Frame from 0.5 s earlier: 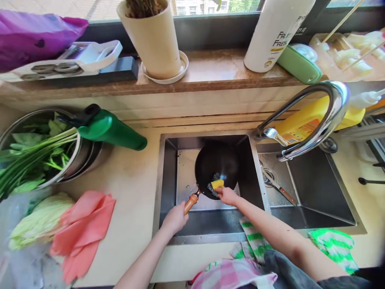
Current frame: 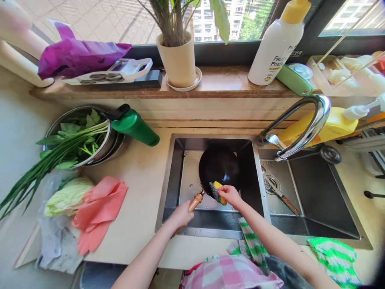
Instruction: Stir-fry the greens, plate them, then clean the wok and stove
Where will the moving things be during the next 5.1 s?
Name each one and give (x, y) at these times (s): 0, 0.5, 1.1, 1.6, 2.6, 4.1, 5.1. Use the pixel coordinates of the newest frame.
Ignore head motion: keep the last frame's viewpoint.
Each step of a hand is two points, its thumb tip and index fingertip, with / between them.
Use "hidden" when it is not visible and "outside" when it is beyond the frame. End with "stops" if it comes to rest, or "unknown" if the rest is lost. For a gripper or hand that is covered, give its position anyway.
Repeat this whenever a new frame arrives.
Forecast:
yellow sponge with steel scourer: (218, 191) (215, 187) (211, 185) (217, 188) (209, 185) (218, 186) (211, 184)
left hand: (192, 216)/(193, 211) (213, 225)/(213, 220) (217, 225)/(214, 220) stops
right hand: (218, 192)/(215, 192) (212, 198)/(212, 193) (211, 195)/(211, 193) (215, 195)/(215, 194) (211, 194)/(212, 193) (217, 194)/(217, 197) (210, 194)/(210, 195)

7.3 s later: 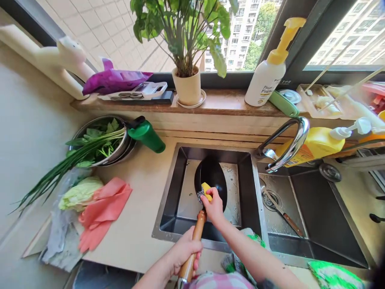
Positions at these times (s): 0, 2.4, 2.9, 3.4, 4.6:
black wok with wooden handle: (211, 183) (223, 186) (224, 186) (224, 186) (216, 184)
yellow sponge with steel scourer: (205, 191) hidden (250, 173) (231, 171) (213, 167)
left hand: (203, 248)/(202, 233) (188, 227)/(191, 219) (244, 174)/(247, 173) (231, 177)/(232, 181) (184, 212)/(186, 208)

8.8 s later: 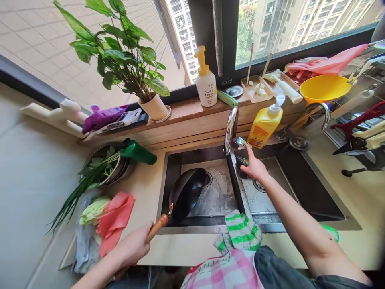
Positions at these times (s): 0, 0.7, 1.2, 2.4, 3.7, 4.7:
black wok with wooden handle: (187, 193) (176, 203) (173, 206) (164, 205) (161, 205) (176, 207)
yellow sponge with steel scourer: (242, 163) (224, 203) stops
left hand: (146, 245)/(154, 234) (142, 288)/(149, 264) outside/(155, 274) outside/(156, 275) outside/(159, 276) outside/(168, 274)
right hand: (242, 165)/(247, 147) (225, 205)/(222, 199) (256, 213)/(251, 208) (249, 220)/(245, 215) (246, 221)/(242, 216) (244, 217)/(243, 213)

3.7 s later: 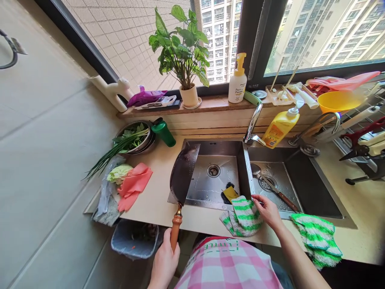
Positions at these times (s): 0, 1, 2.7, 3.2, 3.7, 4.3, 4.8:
black wok with wooden handle: (184, 173) (197, 177) (203, 171) (198, 172) (205, 174) (217, 162) (217, 162)
metal spatula with wooden handle: (272, 187) (272, 187) (269, 179) (297, 182) (269, 182) (234, 174) (230, 171)
left hand: (174, 242)/(172, 230) (181, 248)/(179, 231) (206, 238)/(201, 237) (196, 236)/(192, 233) (192, 210)/(190, 208) (219, 186)/(219, 191) (234, 176)/(230, 178)
right hand: (253, 200)/(250, 198) (252, 198)/(250, 197) (278, 186)/(283, 185) (304, 197)/(316, 198) (276, 196)/(277, 204) (231, 177)/(230, 185) (254, 161)/(253, 162)

